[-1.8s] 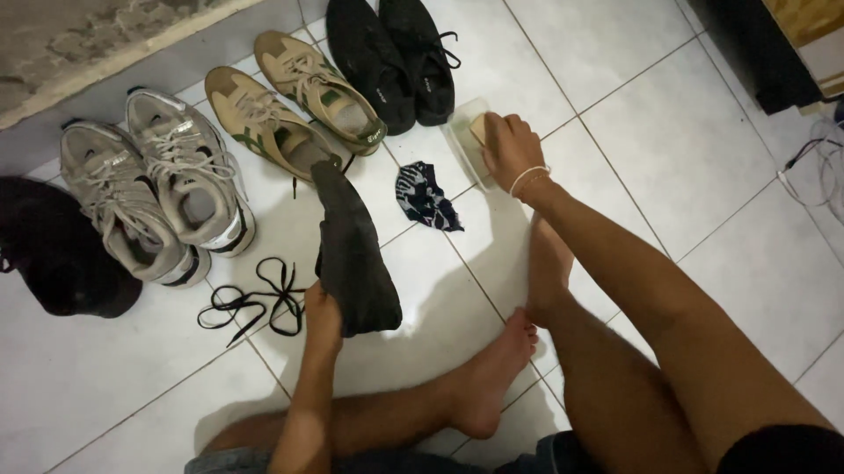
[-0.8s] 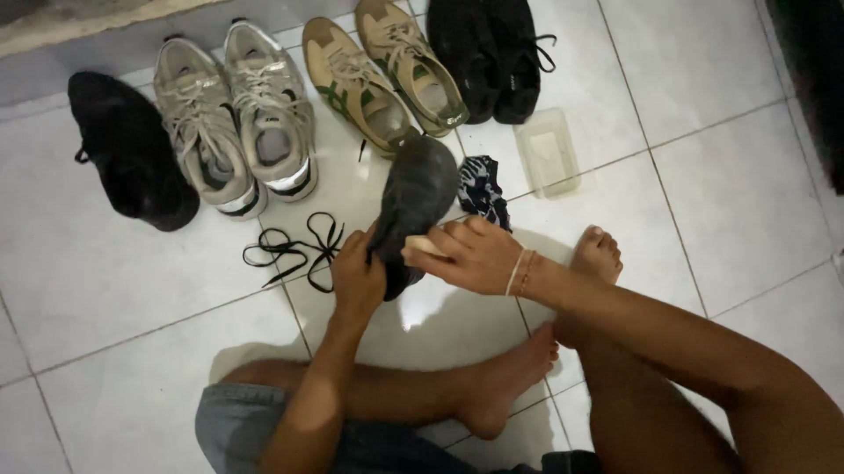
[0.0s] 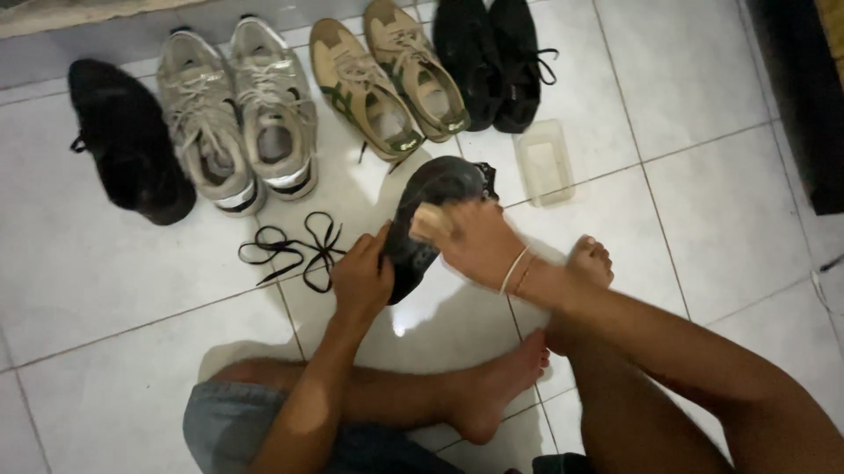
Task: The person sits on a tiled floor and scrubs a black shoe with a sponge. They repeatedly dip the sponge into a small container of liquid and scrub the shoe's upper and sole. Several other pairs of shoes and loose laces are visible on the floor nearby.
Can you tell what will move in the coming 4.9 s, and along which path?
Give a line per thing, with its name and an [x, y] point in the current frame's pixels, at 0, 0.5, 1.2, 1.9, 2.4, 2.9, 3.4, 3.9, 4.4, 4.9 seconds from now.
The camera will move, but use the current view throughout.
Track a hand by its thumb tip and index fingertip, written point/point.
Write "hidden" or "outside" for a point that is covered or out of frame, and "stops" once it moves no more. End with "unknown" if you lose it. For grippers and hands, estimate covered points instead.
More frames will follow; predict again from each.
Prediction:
black unlaced shoe: [425, 221] [429, 222] [440, 238] [411, 227] [416, 224] [429, 225] [415, 220] [413, 223] [427, 234] [418, 223]
small tan scrubbing sponge: [433, 224] [421, 243] [557, 141] [553, 135] [403, 249] [424, 237] [435, 206] [458, 178] [570, 147] [558, 144]
left hand: [381, 254]/[390, 222] [382, 260]/[391, 224] [386, 268]/[404, 230] [380, 253]/[397, 246] [380, 262]/[396, 247] [391, 251]/[404, 251] [375, 251]/[376, 217] [373, 249]/[378, 218] [378, 256]/[390, 223] [378, 264]/[378, 221]
right hand: [428, 243]/[438, 230] [419, 262]/[409, 250] [553, 159]/[567, 129] [547, 155]/[565, 125] [411, 256]/[397, 242] [419, 258]/[430, 247] [419, 210]/[457, 230] [459, 197]/[449, 172] [565, 158]/[580, 136] [553, 162]/[572, 131]

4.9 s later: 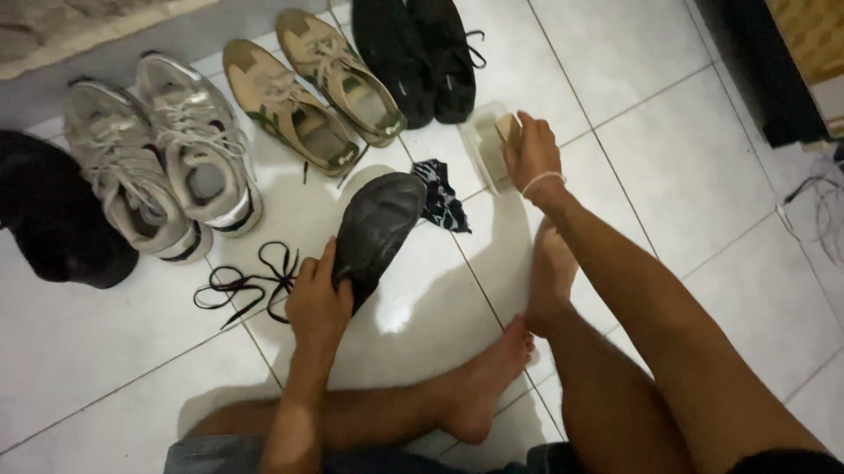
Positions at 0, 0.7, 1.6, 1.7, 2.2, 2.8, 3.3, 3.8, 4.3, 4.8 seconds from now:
black unlaced shoe: [374, 234] [355, 232] [379, 237] [379, 236] [377, 250] [375, 236] [397, 250] [391, 230] stops
small tan scrubbing sponge: [508, 129] [380, 204] [380, 209] [391, 187] [368, 227] [368, 287] [398, 191] [392, 251] [384, 270] [392, 240]
left hand: [341, 283]/[332, 240] [329, 280]/[337, 283] [353, 272]/[340, 253] [356, 268]/[346, 250] [364, 282]/[353, 259] [358, 278]/[346, 259] [374, 287]/[365, 263] [357, 276]/[352, 254] [357, 275]/[358, 260] [352, 274]/[356, 260]
right hand: [506, 148]/[519, 114] [374, 219]/[389, 215] [369, 212]/[388, 226] [404, 195]/[379, 165] [357, 218]/[409, 244] [354, 301]/[396, 295] [410, 203]/[381, 183] [391, 269]/[418, 260] [395, 278]/[368, 269] [409, 249]/[382, 236]

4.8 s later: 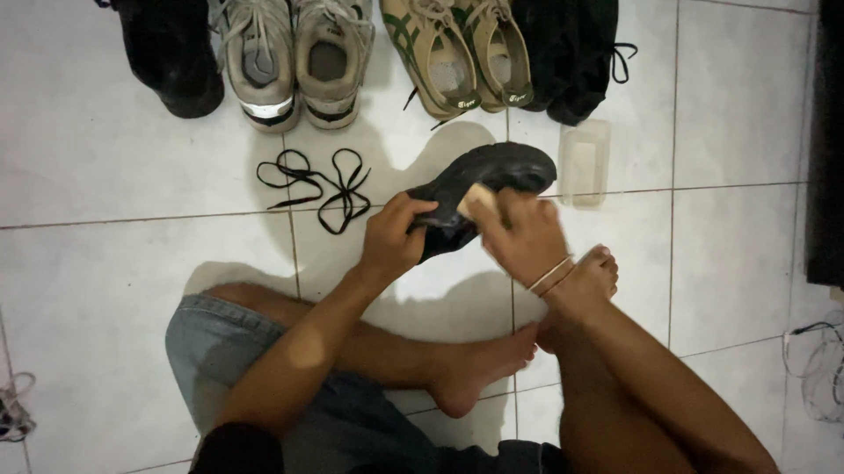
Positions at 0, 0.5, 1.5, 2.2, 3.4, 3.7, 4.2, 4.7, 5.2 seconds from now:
black unlaced shoe: [475, 195] [457, 194] [432, 212] [470, 198] [434, 239] [418, 240] [462, 192] [471, 178] [476, 185]
small tan scrubbing sponge: [477, 203] [492, 205] [457, 262] [498, 196] [544, 184] [431, 254] [471, 214] [448, 235] [465, 209]
left hand: [422, 219]/[437, 207] [431, 229]/[427, 210] [421, 254]/[448, 232] [423, 186]/[451, 187] [448, 271]/[403, 285] [403, 281]/[387, 281] [444, 248]/[430, 254] [446, 242]/[429, 257] [449, 242]/[431, 257]
right hand: [487, 218]/[473, 195] [494, 226]/[494, 193] [460, 282]/[448, 263] [490, 219]/[501, 202] [546, 184]/[546, 161] [432, 280]/[424, 245] [468, 238]/[464, 205] [445, 256]/[436, 238] [453, 226]/[473, 232]

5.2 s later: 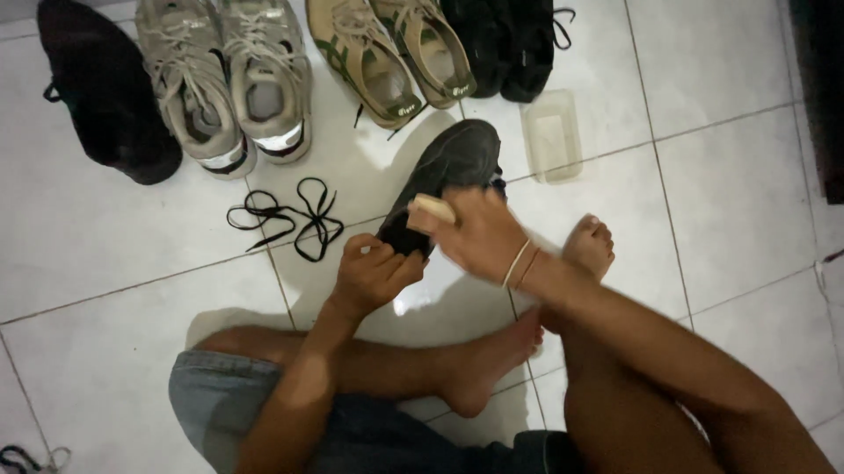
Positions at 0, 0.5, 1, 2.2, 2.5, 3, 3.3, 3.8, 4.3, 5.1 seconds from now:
black unlaced shoe: [439, 187] [436, 186] [421, 187] [423, 184] [428, 189] [440, 193] [447, 197] [444, 199] [443, 200] [436, 198]
small tan scrubbing sponge: [433, 212] [444, 202] [569, 132] [480, 150] [461, 155] [461, 160] [428, 213] [432, 206] [434, 212] [477, 139]
left hand: [422, 248]/[408, 266] [421, 243]/[407, 258] [412, 241]/[400, 245] [417, 238]/[408, 254] [422, 240]/[412, 259] [430, 245]/[421, 263] [427, 253]/[421, 264] [429, 251]/[420, 261] stops
right hand: [422, 232]/[446, 233] [415, 213]/[450, 220] [563, 149]/[585, 118] [481, 165]/[484, 146] [466, 175]/[474, 150] [460, 170]/[473, 169] [432, 238]/[433, 222] [435, 229]/[433, 219] [440, 238]/[434, 227] [474, 160]/[468, 136]

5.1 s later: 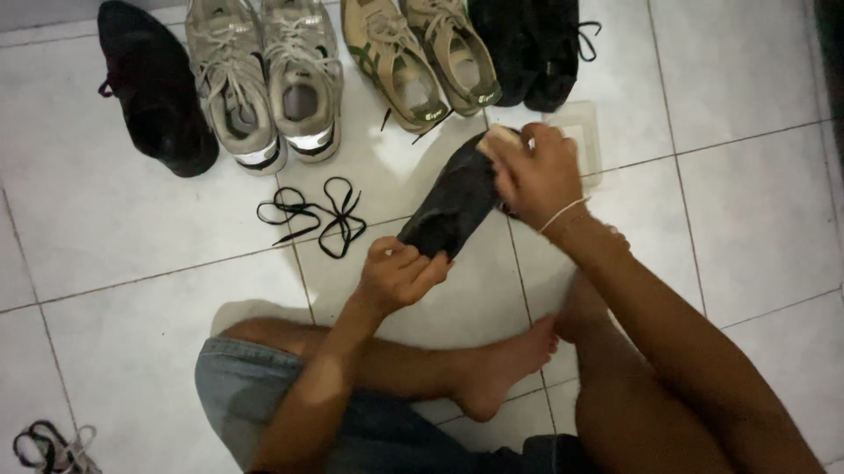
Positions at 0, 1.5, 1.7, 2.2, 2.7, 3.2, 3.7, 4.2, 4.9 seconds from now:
black unlaced shoe: [458, 200] [460, 192] [455, 198] [447, 191] [454, 214] [453, 213] [447, 213] [443, 205] [439, 194]
small tan scrubbing sponge: [500, 144] [506, 150] [495, 164] [496, 151] [485, 135] [490, 159] [484, 149] [489, 127] [437, 232]
left hand: [442, 252]/[436, 260] [445, 245]/[440, 253] [445, 248]/[436, 248] [428, 252]/[409, 251] [422, 263]/[410, 269] [422, 257]/[418, 260] [397, 244]/[411, 257] [390, 253]/[405, 259] [415, 265]/[414, 260]
right hand: [496, 163]/[491, 140] [502, 170]/[500, 137] [490, 187]/[503, 150] [496, 173]/[495, 138] [475, 161]/[485, 134] [487, 184]/[489, 160] [482, 172]/[483, 140] [487, 153]/[492, 108] [434, 257]/[423, 225]

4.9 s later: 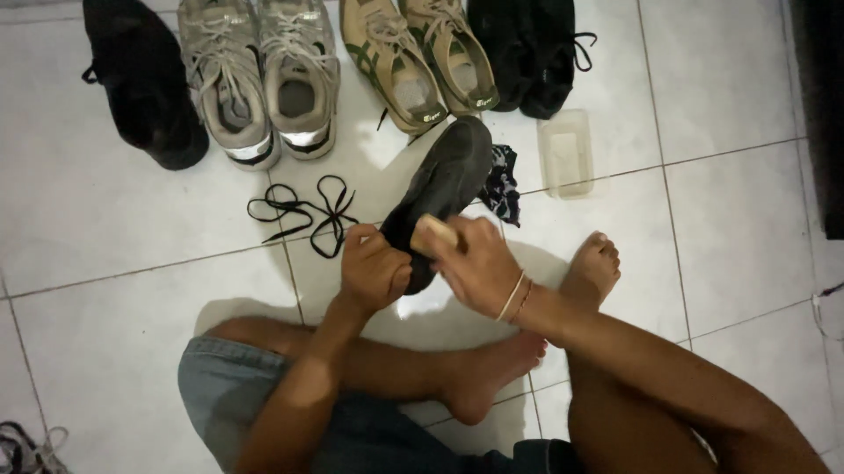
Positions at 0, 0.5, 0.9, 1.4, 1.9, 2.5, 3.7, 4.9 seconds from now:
black unlaced shoe: [438, 198] [432, 196] [422, 205] [448, 224] [439, 216] [432, 199] [429, 205] [438, 215]
small tan scrubbing sponge: [434, 236] [457, 207] [464, 196] [449, 204] [424, 213] [456, 183] [518, 150] [519, 152]
left hand: [412, 268]/[410, 263] [426, 233]/[415, 229] [388, 244]/[368, 223] [414, 255]/[385, 207] [415, 262]/[372, 209] [396, 231]/[362, 202] [382, 239]/[358, 211] [401, 241]/[375, 217]
right hand: [430, 260]/[420, 229] [459, 229]/[447, 196] [466, 213]/[461, 179] [446, 205]/[456, 224] [422, 234]/[412, 206] [456, 199]/[444, 157] [503, 172]/[504, 132] [512, 139]/[518, 156]

